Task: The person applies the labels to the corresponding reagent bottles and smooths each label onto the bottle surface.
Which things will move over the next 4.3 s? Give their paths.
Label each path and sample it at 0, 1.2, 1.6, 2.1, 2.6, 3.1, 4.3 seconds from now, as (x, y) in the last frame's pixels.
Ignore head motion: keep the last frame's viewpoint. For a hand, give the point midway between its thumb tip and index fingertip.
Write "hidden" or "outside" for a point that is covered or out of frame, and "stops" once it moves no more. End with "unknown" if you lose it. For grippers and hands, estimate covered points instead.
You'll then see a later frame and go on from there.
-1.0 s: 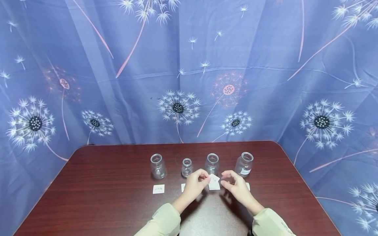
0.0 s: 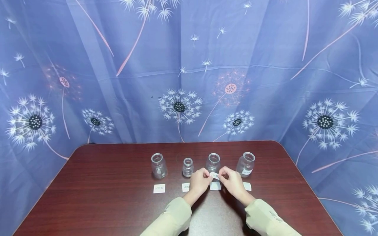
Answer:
left hand: (212, 177) (211, 176) (211, 175) (211, 175) (209, 169) (215, 164) (214, 167)
right hand: (221, 176) (223, 174) (220, 167) stops

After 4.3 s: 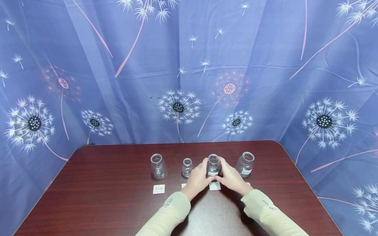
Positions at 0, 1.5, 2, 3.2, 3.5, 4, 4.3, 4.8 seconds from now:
left hand: (213, 167) (212, 166) (208, 165) (186, 184) (185, 186) (185, 188) stops
right hand: (217, 168) (219, 166) (220, 160) (190, 186) stops

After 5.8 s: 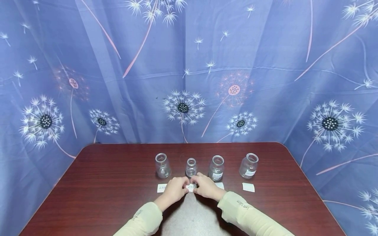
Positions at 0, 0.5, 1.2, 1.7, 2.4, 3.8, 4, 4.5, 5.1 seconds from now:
white adhesive label with writing: (191, 187) (192, 187) (193, 182) (193, 180) (193, 182) (195, 187) stops
right hand: (195, 188) (196, 188) (197, 183) stops

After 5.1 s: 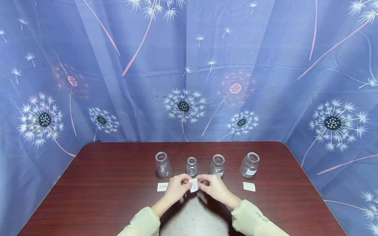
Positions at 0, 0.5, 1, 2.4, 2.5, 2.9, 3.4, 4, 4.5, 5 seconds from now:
white adhesive label with writing: (194, 185) (193, 184) (194, 186) (197, 191) (197, 190) (197, 191) (198, 191) (199, 183) (203, 183) (202, 185)
small label backing paper: (194, 186) (193, 185) (194, 186) (197, 191) (197, 191) (197, 192) (198, 192) (194, 182) (193, 182) (193, 185)
right hand: (199, 182) (199, 182) (201, 184) (203, 188) (203, 188) (202, 188) (202, 187) (205, 183) stops

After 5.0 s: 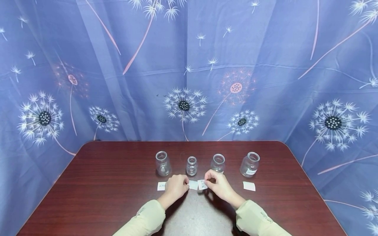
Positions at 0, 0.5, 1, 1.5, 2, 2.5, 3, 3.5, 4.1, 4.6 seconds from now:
white adhesive label with writing: (203, 185) (202, 185) (201, 188) (195, 178) (194, 178) (193, 175) (192, 173) stops
left hand: (189, 185) (196, 178) (199, 184) (192, 177) (191, 179) (190, 176) (190, 175) (189, 174) (189, 172) (192, 164)
right hand: (207, 182) (206, 183) (204, 184) (203, 178) (201, 177) (200, 174) (199, 174) (199, 173) (199, 171) (196, 165)

